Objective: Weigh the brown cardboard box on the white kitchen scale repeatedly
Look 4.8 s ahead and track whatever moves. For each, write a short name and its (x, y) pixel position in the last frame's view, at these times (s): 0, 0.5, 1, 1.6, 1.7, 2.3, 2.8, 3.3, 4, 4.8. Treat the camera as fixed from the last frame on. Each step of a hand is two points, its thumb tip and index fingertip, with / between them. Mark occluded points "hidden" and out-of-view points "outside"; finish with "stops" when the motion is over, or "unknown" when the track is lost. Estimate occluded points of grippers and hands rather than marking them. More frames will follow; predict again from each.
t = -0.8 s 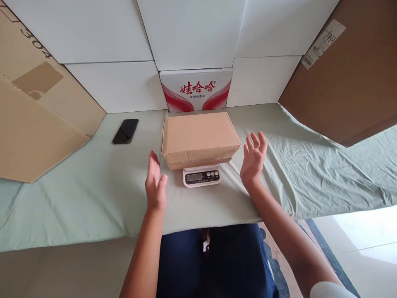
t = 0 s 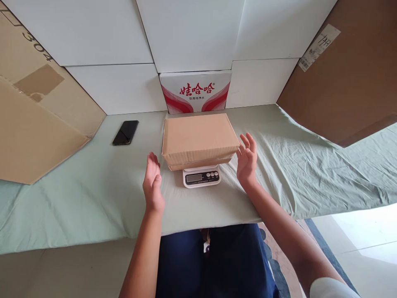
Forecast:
brown cardboard box: (200, 142) (199, 141) (193, 116) (194, 120) (194, 120) (194, 120) (195, 119) (200, 133) (200, 141) (199, 141)
left hand: (160, 173)/(150, 154) (170, 175)/(165, 153) (172, 130)/(172, 122) (174, 134)/(174, 124) (168, 132)/(166, 124) (160, 132)/(157, 124) (176, 135)/(177, 124) (173, 175)/(165, 148) (173, 180)/(166, 156) (170, 178)/(161, 154)
right hand: (245, 148)/(245, 134) (227, 156)/(226, 139) (213, 120)/(215, 113) (215, 122)/(216, 118) (219, 122)/(221, 117) (227, 120)/(228, 115) (213, 126)/(213, 116) (226, 153)/(225, 142) (227, 157)/(226, 140) (229, 156)/(233, 138)

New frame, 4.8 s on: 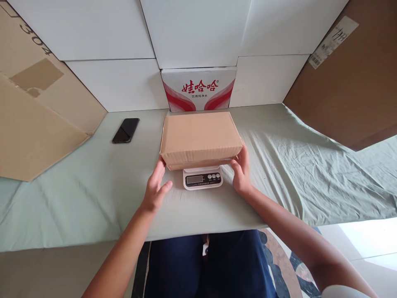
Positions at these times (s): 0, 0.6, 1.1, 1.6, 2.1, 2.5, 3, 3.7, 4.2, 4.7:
brown cardboard box: (201, 141) (201, 141) (201, 141) (199, 134) (194, 117) (196, 118) (196, 119) (196, 118) (199, 111) (201, 140)
left hand: (169, 180)/(161, 154) (160, 174)/(149, 150) (164, 176)/(155, 151) (172, 175)/(166, 152) (173, 132)/(173, 124) (170, 132)/(170, 124) (159, 133)/(158, 123) (166, 131)/(174, 124) (159, 144)/(170, 127) (160, 191)/(163, 162)
right hand: (233, 158)/(237, 138) (247, 146)/(246, 135) (244, 150)/(243, 136) (229, 152)/(229, 135) (219, 121)/(217, 116) (220, 125)/(221, 118) (224, 127)/(225, 118) (213, 132)/(215, 118) (220, 138)/(230, 115) (226, 167)/(234, 142)

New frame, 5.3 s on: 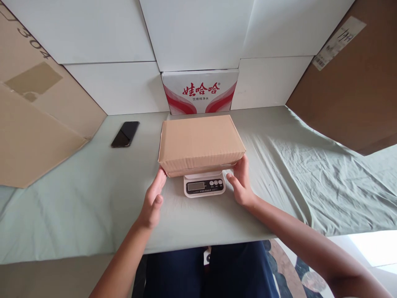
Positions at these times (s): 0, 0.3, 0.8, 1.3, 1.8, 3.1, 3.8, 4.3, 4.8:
brown cardboard box: (201, 146) (200, 146) (201, 146) (201, 146) (202, 146) (201, 146) (200, 125) (199, 122) (198, 122)
right hand: (228, 174)/(235, 149) (228, 174)/(235, 150) (229, 173)/(235, 151) (229, 173)/(235, 151) (238, 166)/(243, 147) (244, 155)/(244, 144) (229, 145)/(232, 130) (218, 129)/(221, 123) (239, 124)/(245, 118)

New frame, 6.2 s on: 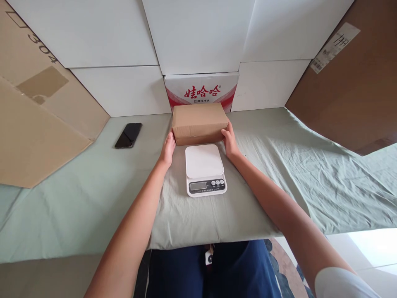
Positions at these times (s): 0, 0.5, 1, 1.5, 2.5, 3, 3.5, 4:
brown cardboard box: (200, 123) (199, 122) (207, 140) (205, 147) stops
left hand: (170, 132)/(178, 125) (166, 134)/(176, 123) (169, 188)/(169, 150) (166, 185)/(168, 154) (169, 181)/(174, 155) (165, 181)/(169, 153) (146, 176)/(151, 150) (150, 177)/(155, 150)
right hand: (223, 128)/(221, 117) (222, 128)/(224, 112) (240, 163)/(248, 134) (236, 165)/(245, 139) (238, 164)/(246, 138) (238, 164)/(247, 139) (257, 149)/(260, 134) (253, 149)/(253, 135)

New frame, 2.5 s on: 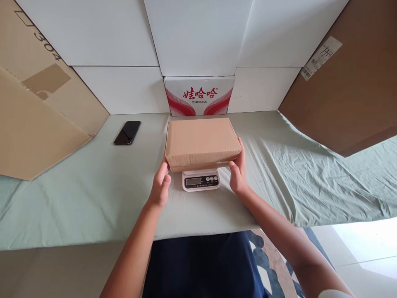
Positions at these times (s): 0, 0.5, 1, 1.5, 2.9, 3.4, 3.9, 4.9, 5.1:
brown cardboard box: (202, 145) (202, 145) (202, 145) (202, 145) (199, 121) (198, 124) (198, 124) (196, 120) (195, 121)
left hand: (167, 175)/(172, 152) (163, 174)/(167, 149) (145, 170)/(150, 146) (149, 170)/(154, 146) (168, 139)/(173, 128) (172, 132)/(177, 125) (170, 131)/(173, 122) (168, 130)/(173, 120) (162, 139)/(169, 124)
right hand: (231, 160)/(239, 137) (230, 161)/(240, 138) (249, 147)/(252, 134) (245, 147)/(246, 135) (229, 133)/(228, 118) (219, 128)/(218, 118) (221, 127)/(224, 116) (220, 123)/(223, 110) (222, 130)/(228, 110)

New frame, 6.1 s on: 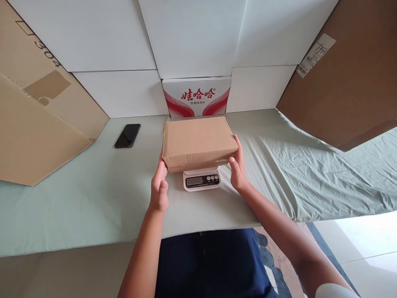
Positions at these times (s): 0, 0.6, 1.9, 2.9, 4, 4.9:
brown cardboard box: (198, 145) (199, 145) (199, 145) (194, 117) (195, 125) (198, 132)
left hand: (163, 181)/(165, 153) (164, 180)/(165, 153) (157, 179)/(159, 150) (166, 130)/(170, 121) (157, 130)/(159, 124) (165, 165)/(167, 139)
right hand: (230, 157)/(235, 134) (229, 157)/(234, 135) (238, 150)/(239, 135) (222, 127)/(226, 107) (223, 122)/(225, 115) (229, 145)/(234, 123)

